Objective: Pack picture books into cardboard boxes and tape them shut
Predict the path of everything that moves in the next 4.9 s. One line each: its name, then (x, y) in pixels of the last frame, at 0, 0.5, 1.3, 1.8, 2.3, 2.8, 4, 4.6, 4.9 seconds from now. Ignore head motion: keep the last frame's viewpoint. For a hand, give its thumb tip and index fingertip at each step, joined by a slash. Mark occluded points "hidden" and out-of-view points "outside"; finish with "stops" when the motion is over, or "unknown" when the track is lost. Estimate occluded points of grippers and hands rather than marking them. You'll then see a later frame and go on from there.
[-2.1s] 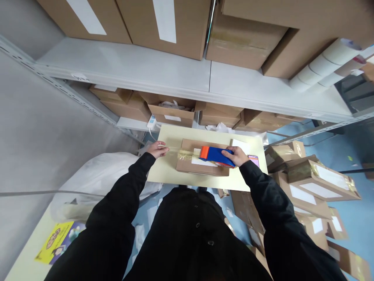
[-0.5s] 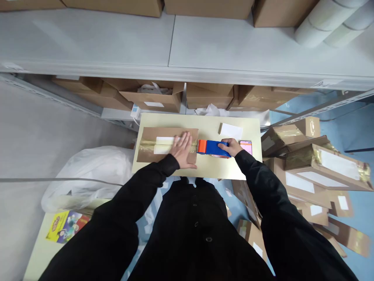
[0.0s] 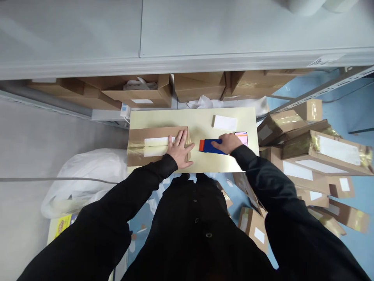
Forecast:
small cardboard box: (158, 146) (157, 146) (160, 148) (162, 147) (165, 150) (161, 144) (164, 148) stops
left hand: (193, 163)/(194, 145) (194, 162)/(193, 148) (132, 161)/(138, 145) (143, 160)/(141, 148) unknown
right hand: (212, 144)/(221, 146) (196, 146)/(198, 143) (205, 161)/(210, 150) (182, 160)/(188, 143) (185, 147)/(187, 141) (188, 148)/(193, 140) (222, 158)/(219, 157) stops

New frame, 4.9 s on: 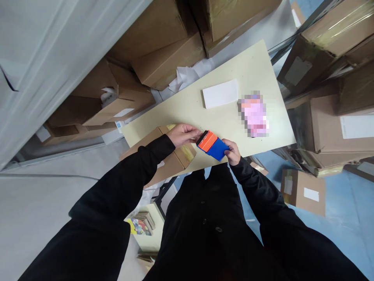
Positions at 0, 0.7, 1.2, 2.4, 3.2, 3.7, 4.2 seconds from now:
small cardboard box: (161, 158) (161, 158) (164, 157) (155, 163) (151, 147) (163, 161) (165, 162)
blue and orange tape dispenser: (213, 146) (211, 150) (207, 171) (192, 177) (189, 143) (203, 158) (214, 183)
left hand: (201, 131)/(200, 135) (191, 131)/(186, 133) (183, 140)/(180, 136) (168, 159)/(172, 140) (155, 150)/(144, 115) (170, 172)/(179, 146) (171, 161)/(169, 136)
right hand: (224, 151)/(219, 149) (218, 145)/(215, 154) (207, 162)/(205, 172) (198, 169)/(194, 175) (196, 132)/(189, 138) (203, 144)/(200, 149) (214, 166)/(212, 163)

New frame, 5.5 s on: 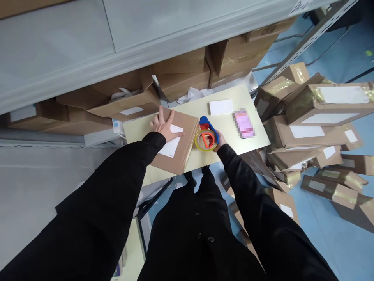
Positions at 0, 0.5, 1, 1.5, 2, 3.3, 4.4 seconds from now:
small cardboard box: (172, 141) (171, 142) (169, 147) (168, 146) (157, 137) (159, 140) (165, 145)
blue and orange tape dispenser: (206, 135) (208, 158) (204, 137) (209, 181) (199, 133) (208, 111) outside
left hand: (184, 133)/(174, 110) (188, 139)/(187, 114) (185, 137)/(185, 126) (184, 134)/(182, 127) (188, 135)/(185, 115) (164, 146)/(154, 122) (145, 161)/(132, 155)
right hand: (212, 130)/(206, 134) (211, 147)/(205, 150) (201, 126)/(200, 130) (214, 171)/(208, 173) (203, 124)/(199, 130) (221, 127)/(217, 106) (201, 125)/(196, 100)

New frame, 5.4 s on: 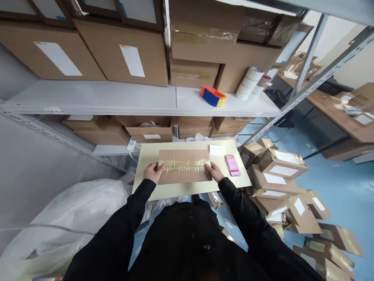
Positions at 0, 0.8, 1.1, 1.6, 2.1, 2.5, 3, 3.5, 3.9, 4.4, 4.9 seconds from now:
small cardboard box: (185, 166) (181, 161) (183, 160) (184, 154) stops
white adhesive label: hidden hidden hidden (217, 149) (216, 149) (215, 146) (217, 144) (217, 141) (216, 144) (220, 139) (208, 134)
left hand: (164, 165)/(161, 164) (165, 166)/(157, 159) (166, 167)/(161, 157) (197, 156)/(195, 150) (199, 155)/(197, 150) (199, 151)/(197, 148) (200, 150)/(198, 148) (212, 143)/(209, 138) (214, 144)/(211, 142) (218, 138)/(217, 139) (209, 132)/(207, 132)
right hand: (206, 164)/(203, 164) (202, 160)/(202, 157) (202, 160)/(201, 158) (213, 153)/(211, 147) (216, 155)/(213, 155) (213, 149)/(216, 150) (219, 147)/(215, 150) (218, 149)/(213, 149) (220, 151)/(214, 149) (217, 150)/(213, 150) (213, 140)/(212, 138)

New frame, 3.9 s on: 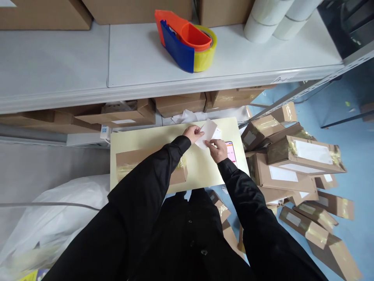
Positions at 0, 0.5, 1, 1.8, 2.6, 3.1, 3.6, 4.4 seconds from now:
white adhesive label: (206, 133) (211, 128) (192, 121) (190, 127) (167, 152) (112, 217) (102, 249) (63, 277)
stack of white labels: (217, 134) (217, 134) (209, 138) (211, 135) (214, 133) stops
left hand: (203, 134)/(201, 130) (207, 129)/(206, 129) (189, 122)/(188, 120) (193, 120)/(192, 123) (164, 155)/(162, 151) (99, 231)/(121, 212) outside/(104, 253) outside/(101, 268)
right hand: (211, 144)/(203, 141) (206, 144)/(201, 143) (202, 129)/(202, 124) (208, 126)/(209, 130) (180, 147)/(184, 146) (125, 230)/(103, 229) (124, 257)/(103, 256) outside/(86, 277)

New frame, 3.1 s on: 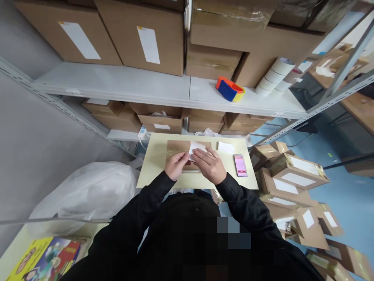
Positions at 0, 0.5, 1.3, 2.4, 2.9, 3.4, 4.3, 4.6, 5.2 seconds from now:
white adhesive label: (198, 149) (199, 157) (180, 165) (184, 153) (205, 145) (202, 152) (187, 164) (188, 171) (191, 153)
label backing paper: hidden hidden hidden (170, 145) (166, 124) hidden hidden hidden hidden
left hand: (191, 154)/(193, 156) (188, 171)/(187, 171) (188, 171)/(189, 175) (170, 155)/(169, 158) (156, 124)/(154, 125) (152, 116)/(147, 107) (176, 161)/(174, 162) (175, 166)/(174, 166) (181, 150)/(179, 143)
right hand: (196, 164)/(189, 157) (199, 174)/(190, 169) (189, 174)/(186, 172) (197, 153)/(196, 157) (217, 150)/(217, 154) (211, 151)/(210, 155) (203, 160)/(204, 159) (202, 167)/(202, 170) (202, 152)/(203, 154)

